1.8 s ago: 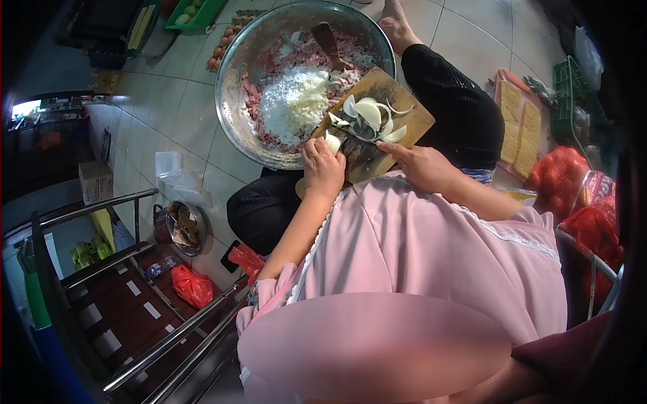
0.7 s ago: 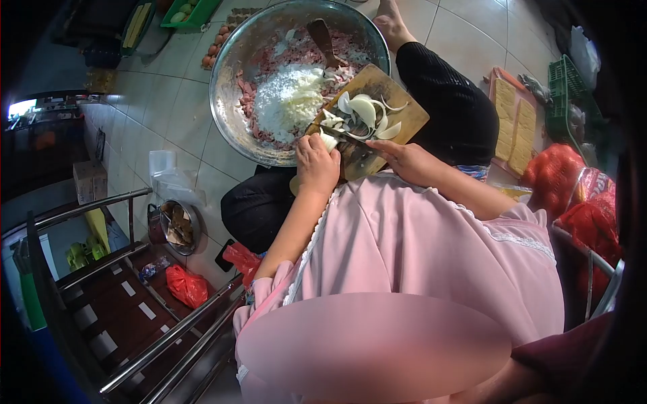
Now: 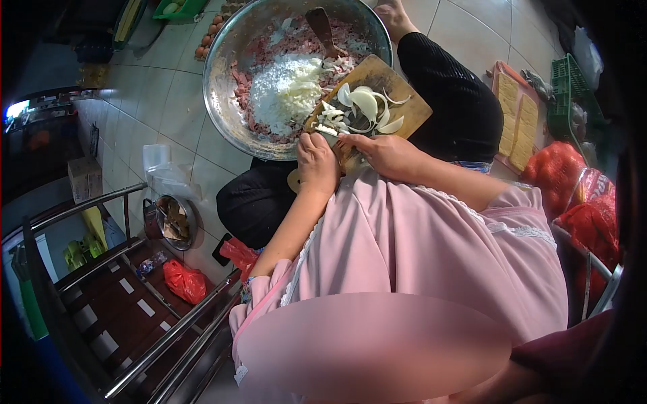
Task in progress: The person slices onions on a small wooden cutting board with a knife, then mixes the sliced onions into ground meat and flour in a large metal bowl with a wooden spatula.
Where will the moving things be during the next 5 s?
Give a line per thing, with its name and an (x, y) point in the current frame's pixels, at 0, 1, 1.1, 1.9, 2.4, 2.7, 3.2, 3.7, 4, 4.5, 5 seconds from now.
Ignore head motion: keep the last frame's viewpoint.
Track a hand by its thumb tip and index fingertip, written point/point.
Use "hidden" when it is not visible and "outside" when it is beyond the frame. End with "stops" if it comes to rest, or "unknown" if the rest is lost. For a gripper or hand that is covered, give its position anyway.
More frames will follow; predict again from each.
kitchen knife: (342, 138) (344, 140) (340, 138) (346, 95) (374, 80) (375, 60) (360, 62) (371, 75) (384, 76) (373, 129) (370, 138)
left hand: (333, 149)/(315, 139) (334, 149)/(314, 140) (333, 150)/(315, 142) (339, 148)/(314, 131) (346, 150)/(317, 126) (345, 152)/(318, 127) (343, 151)/(317, 130) (343, 152)/(318, 128) (342, 152)/(316, 131) (343, 147)/(320, 132) (338, 149)/(324, 133)
right hand: (370, 156)/(346, 136) (374, 161)/(347, 138) (371, 158)/(345, 137) (367, 108)/(366, 93) (401, 69)/(399, 65) (394, 57)/(389, 57) (380, 58)/(374, 55) (391, 72)/(387, 73) (411, 78)/(408, 78) (401, 148)/(392, 131) (406, 160)/(382, 142)

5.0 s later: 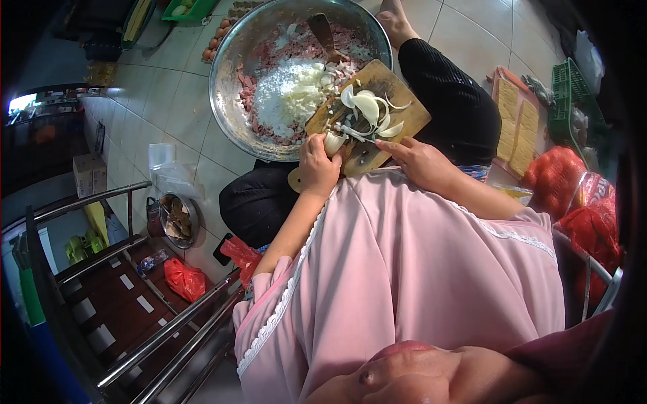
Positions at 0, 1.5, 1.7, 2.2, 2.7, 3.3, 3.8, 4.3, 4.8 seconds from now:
kitchen knife: (368, 140) (373, 133) (373, 135) (373, 134) (375, 137) (379, 142) (372, 130) (359, 129) (357, 130)
peeled onion wedge: (333, 142) (330, 141) (332, 141) (330, 140) (328, 139) (320, 135) (324, 127) stops
left hand: (338, 151)/(324, 135) (332, 149)/(321, 135) (330, 147)/(322, 135) (326, 147)/(317, 131) (326, 147)/(314, 129) (323, 140)/(311, 127) (327, 134)/(315, 121) (333, 137)/(312, 117) (328, 132)/(315, 122)
right hand: (403, 162)/(380, 144) (404, 155)/(388, 139) (404, 156)/(389, 141) (406, 157)/(390, 139) (408, 158)/(392, 140) (417, 160)/(397, 145) (401, 150)/(385, 134) (389, 148)/(375, 132) (387, 153)/(371, 134)

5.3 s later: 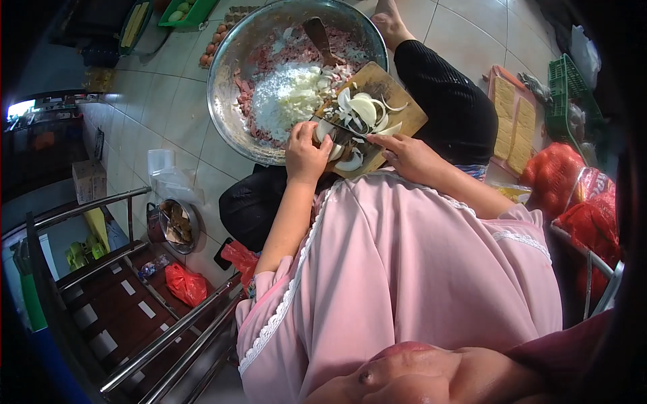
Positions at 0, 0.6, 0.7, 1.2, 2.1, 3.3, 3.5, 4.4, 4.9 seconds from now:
kitchen knife: (354, 132) (353, 133) (355, 131) (356, 130) (346, 133) (343, 135) (349, 128) (342, 137) (332, 133)
left hand: (325, 136)/(314, 124) (326, 134)/(318, 127) (326, 134)/(318, 127) (323, 134)/(313, 125) (319, 140)/(303, 129) (316, 134)/(305, 130) (310, 131)/(299, 126) (313, 133)/(303, 130) (313, 134)/(306, 132)
right hand: (384, 154)/(368, 136) (382, 153)/(368, 136) (383, 151)/(369, 134) (383, 148)/(370, 132) (375, 152)/(360, 136) (370, 151)/(355, 135) (374, 145)/(359, 129) (373, 155)/(355, 137) (366, 150)/(344, 133)

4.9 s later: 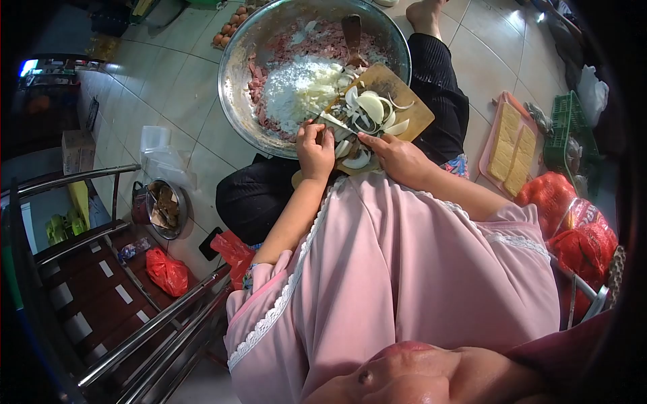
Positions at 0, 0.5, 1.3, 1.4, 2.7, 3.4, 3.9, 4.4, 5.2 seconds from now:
kitchen knife: (351, 132) (359, 132) (371, 133) (370, 133) (357, 129) (360, 131) (382, 107) (390, 101) (390, 119)
left hand: (328, 130)/(322, 128) (331, 130)/(324, 128) (318, 120)/(315, 118) (317, 122)/(315, 119) (328, 130)/(325, 125) (331, 132)/(328, 127) (329, 126)/(327, 123) (346, 97)/(342, 91) (330, 88)/(326, 89)
right hand: (382, 155)/(362, 134) (386, 153)/(373, 135) (397, 156)/(385, 137) (397, 156)/(385, 138) (383, 148)/(368, 132) (385, 149)/(371, 134) (410, 134)/(398, 114) (418, 132)/(408, 112) (421, 142)/(408, 125)

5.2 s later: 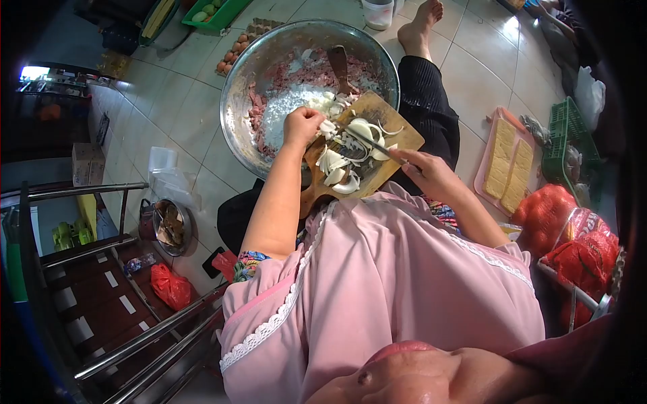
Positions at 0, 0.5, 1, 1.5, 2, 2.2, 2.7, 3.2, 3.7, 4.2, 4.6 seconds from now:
kitchen knife: (374, 145) (362, 142) (355, 149) (352, 148) (353, 143) (351, 151) (349, 148) (358, 151) stops
small onion piece: (328, 128) (312, 133) (323, 135) stops
left hand: (322, 116)/(318, 117) (304, 133)/(302, 129) (324, 142)/(320, 133) stops
right hand: (404, 166)/(392, 150) (386, 163)/(374, 147) (382, 173)/(370, 152) (387, 172)/(368, 150) (377, 170)/(361, 145) (380, 177)/(363, 152) (380, 173)/(364, 151) (384, 176)/(373, 154) stops

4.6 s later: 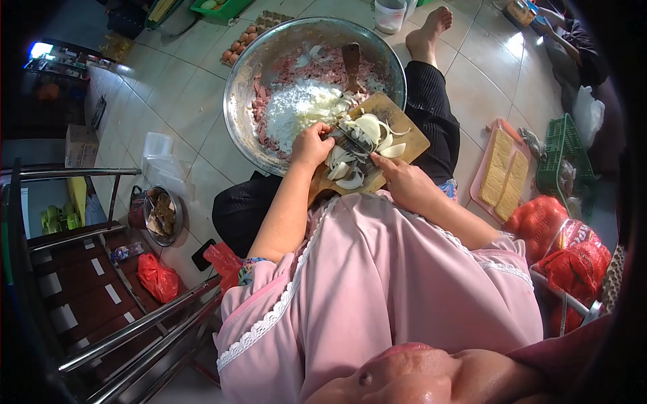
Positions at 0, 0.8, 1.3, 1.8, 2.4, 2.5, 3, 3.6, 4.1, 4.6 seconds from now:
kitchen knife: (362, 148) (356, 145) (355, 150) (358, 150) (357, 148) (358, 151) (370, 130) (392, 119) (395, 118) (397, 116)
left hand: (331, 140)/(327, 130) (332, 141)/(327, 132) (331, 141)/(326, 135) (331, 138)/(327, 134) (330, 139)/(327, 136) (331, 138)/(328, 135) (336, 138)/(333, 133) (347, 131)/(358, 116) (351, 127)/(355, 116) (362, 112)/(368, 106)
right hand: (390, 180)/(376, 153) (382, 173)/(367, 148) (382, 179)/(367, 154) (385, 176)/(370, 151) (385, 175)/(370, 150) (385, 177)/(369, 153) (391, 157)/(383, 135) (410, 153)/(405, 130) stops

